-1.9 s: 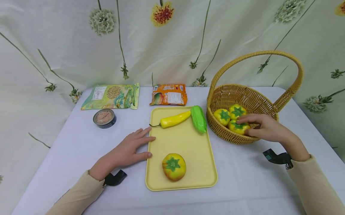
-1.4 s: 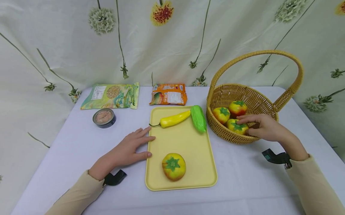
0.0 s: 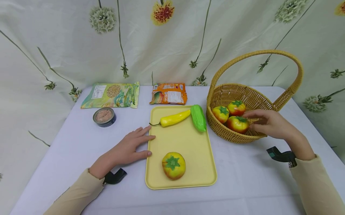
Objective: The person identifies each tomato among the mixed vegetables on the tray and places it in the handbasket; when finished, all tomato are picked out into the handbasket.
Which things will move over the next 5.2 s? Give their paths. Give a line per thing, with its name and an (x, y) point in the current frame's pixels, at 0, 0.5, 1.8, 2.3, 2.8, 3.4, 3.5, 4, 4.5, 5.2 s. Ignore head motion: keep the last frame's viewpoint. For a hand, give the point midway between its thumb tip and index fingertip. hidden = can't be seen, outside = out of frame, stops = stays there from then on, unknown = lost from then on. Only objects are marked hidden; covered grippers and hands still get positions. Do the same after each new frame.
yellow-red tomato with green stem: (174, 165) (174, 165) (174, 165) (174, 165) (173, 164) (173, 164) (173, 164) (173, 164) (173, 163) (201, 137)
right hand: (239, 122) (236, 122) (173, 154) (168, 172) (167, 171) (166, 169) (165, 169) (165, 169) (166, 168) (194, 141)

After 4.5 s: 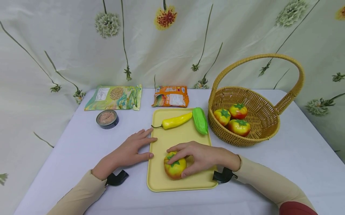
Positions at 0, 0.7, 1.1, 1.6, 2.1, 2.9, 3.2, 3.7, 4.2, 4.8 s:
yellow-red tomato with green stem: (175, 165) (202, 139) (228, 128) (250, 119) (258, 114) (258, 116) (257, 117) (255, 119) (255, 121) (254, 121)
right hand: (168, 169) (195, 143) (219, 132) (242, 120) (248, 113) (247, 115) (245, 117) (244, 119) stops

